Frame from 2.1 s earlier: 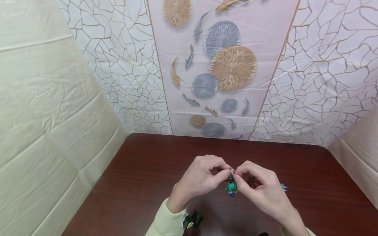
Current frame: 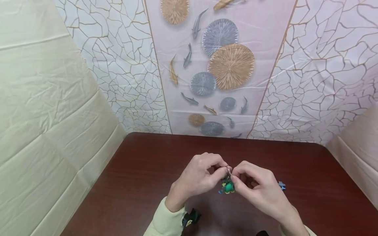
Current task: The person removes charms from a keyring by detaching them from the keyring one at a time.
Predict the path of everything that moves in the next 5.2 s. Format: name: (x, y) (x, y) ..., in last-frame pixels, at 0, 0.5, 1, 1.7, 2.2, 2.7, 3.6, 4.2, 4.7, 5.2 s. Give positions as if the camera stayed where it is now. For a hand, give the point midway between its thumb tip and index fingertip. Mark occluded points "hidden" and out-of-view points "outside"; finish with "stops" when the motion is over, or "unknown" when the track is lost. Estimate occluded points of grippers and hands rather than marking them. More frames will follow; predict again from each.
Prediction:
green and gray charm: (229, 187) (228, 190) (243, 192) (266, 196) (277, 199) (287, 201) (291, 201) (287, 203) stops
right hand: (235, 180) (235, 182) (250, 184) (274, 188) (284, 190) (294, 192) (295, 193) (289, 194) (288, 192) (285, 184)

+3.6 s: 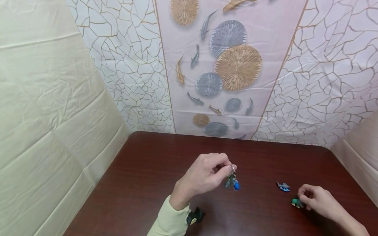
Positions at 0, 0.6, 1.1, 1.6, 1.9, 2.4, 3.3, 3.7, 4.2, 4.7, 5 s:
left hand: (234, 170) (233, 168) (234, 169) (236, 171) (237, 172) (237, 172) (235, 170) (234, 169) (234, 171) (229, 172) (223, 171)
right hand: (300, 195) (294, 196) (293, 193) (290, 186) (287, 182) (277, 177) (248, 179) (239, 179) (238, 179) (237, 179) (233, 178)

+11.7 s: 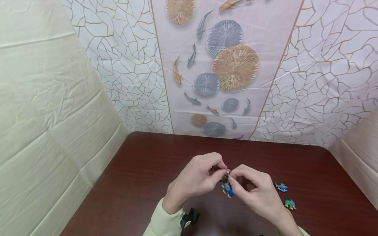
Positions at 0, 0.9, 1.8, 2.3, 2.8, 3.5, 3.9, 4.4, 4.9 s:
royal blue and gray charm: (229, 190) (228, 191) (229, 191) (229, 191) (231, 190) (228, 190) (241, 188) (262, 190) (274, 187)
right hand: (233, 180) (232, 181) (233, 182) (234, 182) (235, 181) (234, 183) (248, 183) (268, 183) (280, 178)

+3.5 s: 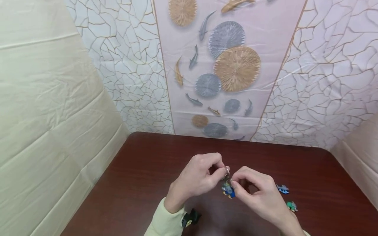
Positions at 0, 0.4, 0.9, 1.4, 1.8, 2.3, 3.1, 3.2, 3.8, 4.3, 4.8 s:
royal blue and gray charm: (230, 191) (242, 189) (263, 191) (276, 188) (276, 188) (266, 188) (263, 186) (262, 185) (262, 185) (262, 185) hidden
right hand: (236, 184) (249, 184) (270, 185) (281, 180) (278, 177) (272, 180) (265, 178) (265, 178) (265, 175) (262, 174) (259, 184)

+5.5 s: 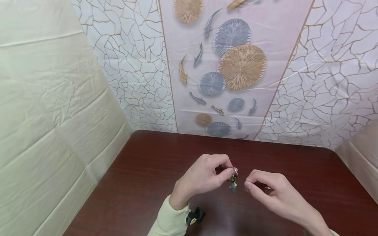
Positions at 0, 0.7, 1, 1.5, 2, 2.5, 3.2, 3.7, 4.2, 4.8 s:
metal keyring with gray-yellow charm: (234, 178) (233, 177) (233, 177) (233, 178) (230, 180) (229, 178) (228, 177) (231, 176) (226, 175) (229, 174)
left hand: (236, 171) (236, 172) (235, 172) (234, 172) (231, 174) (228, 173) (226, 172) (232, 168) (224, 170) (231, 167)
right hand: (250, 188) (239, 182) (239, 180) (239, 180) (236, 183) (235, 181) (234, 179) (237, 177) (232, 177) (236, 174)

